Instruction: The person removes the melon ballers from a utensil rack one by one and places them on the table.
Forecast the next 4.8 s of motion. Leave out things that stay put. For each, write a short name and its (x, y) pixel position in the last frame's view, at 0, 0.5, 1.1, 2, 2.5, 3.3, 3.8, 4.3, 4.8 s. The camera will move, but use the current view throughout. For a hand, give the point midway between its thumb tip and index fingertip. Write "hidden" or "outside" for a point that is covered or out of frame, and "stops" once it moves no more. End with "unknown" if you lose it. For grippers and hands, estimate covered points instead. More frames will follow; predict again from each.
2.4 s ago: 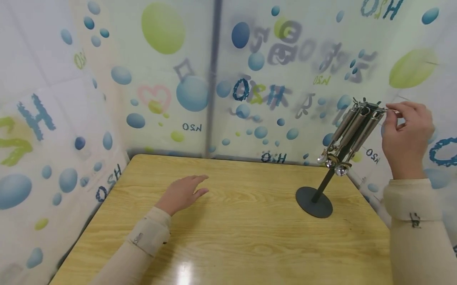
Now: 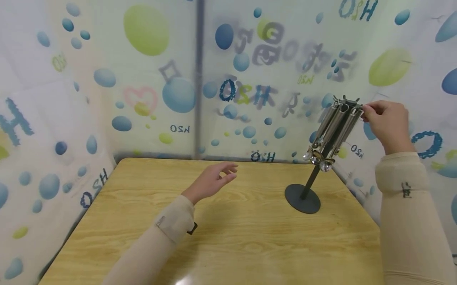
left hand: (234, 171) (248, 168) (260, 164) (272, 162) (279, 158) (292, 145) (300, 140) (307, 134) (313, 128)

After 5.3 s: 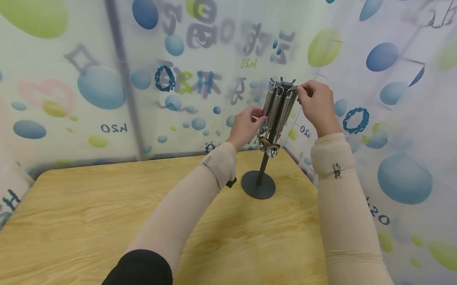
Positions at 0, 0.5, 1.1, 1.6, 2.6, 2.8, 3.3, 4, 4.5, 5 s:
steel melon baller: (265, 116) (265, 116) (260, 115) (255, 118) (243, 133) (242, 136) (241, 141) (239, 149) (238, 154) (239, 160)
left hand: (262, 114) (263, 113) (260, 110) (256, 116) (245, 129) (244, 132) (242, 136) (241, 144) (241, 149) (241, 155)

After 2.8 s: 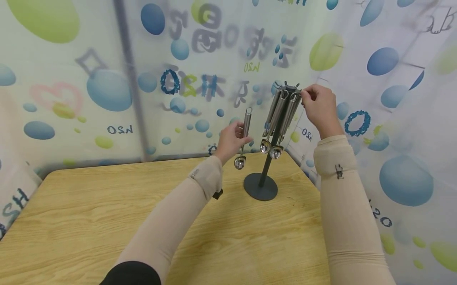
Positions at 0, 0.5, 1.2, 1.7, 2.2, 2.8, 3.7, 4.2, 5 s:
steel melon baller: (245, 138) (244, 143) (242, 150) (241, 155) (242, 162) (241, 169) (241, 181) (238, 183) (237, 189)
left hand: (247, 133) (245, 138) (244, 145) (243, 150) (243, 156) (242, 161) (241, 172) (237, 172) (235, 178)

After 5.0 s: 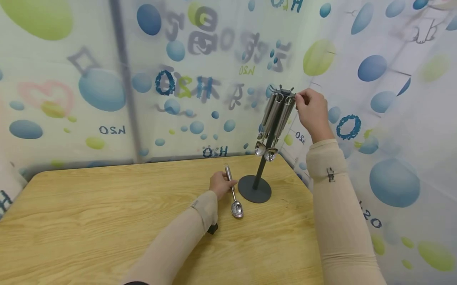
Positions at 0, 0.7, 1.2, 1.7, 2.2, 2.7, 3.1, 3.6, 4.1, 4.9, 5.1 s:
left hand: (229, 180) (230, 186) (230, 188) (227, 184) (233, 166) (245, 145) (251, 130) (259, 123) (263, 117) (269, 118) (268, 119)

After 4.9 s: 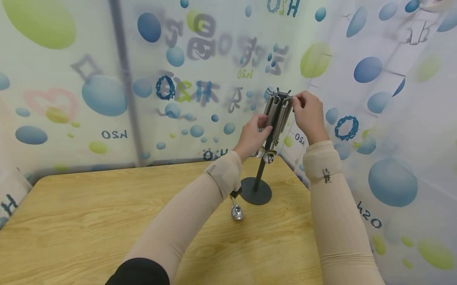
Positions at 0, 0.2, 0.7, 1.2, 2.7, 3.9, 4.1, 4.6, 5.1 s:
steel melon baller: (268, 127) (267, 127) (264, 130) (266, 131) (264, 131) (257, 137) (256, 138) (253, 144) (248, 148)
left hand: (267, 121) (266, 122) (265, 122) (266, 119) (264, 119) (258, 126) (257, 127) (254, 132) (249, 135)

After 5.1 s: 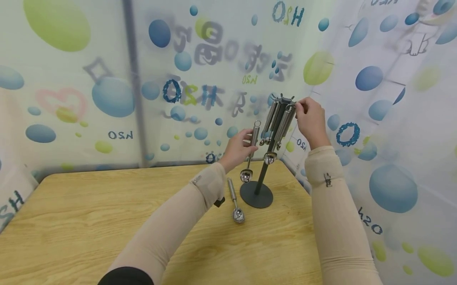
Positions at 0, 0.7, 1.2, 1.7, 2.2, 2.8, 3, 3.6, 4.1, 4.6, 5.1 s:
steel melon baller: (252, 151) (250, 153) (249, 156) (246, 158) (242, 160) (237, 166) (235, 168) (230, 174) (226, 180) (225, 185) (224, 193)
left hand: (253, 138) (251, 141) (250, 142) (248, 145) (245, 147) (239, 152) (237, 154) (230, 160) (227, 165) (225, 169) (222, 177)

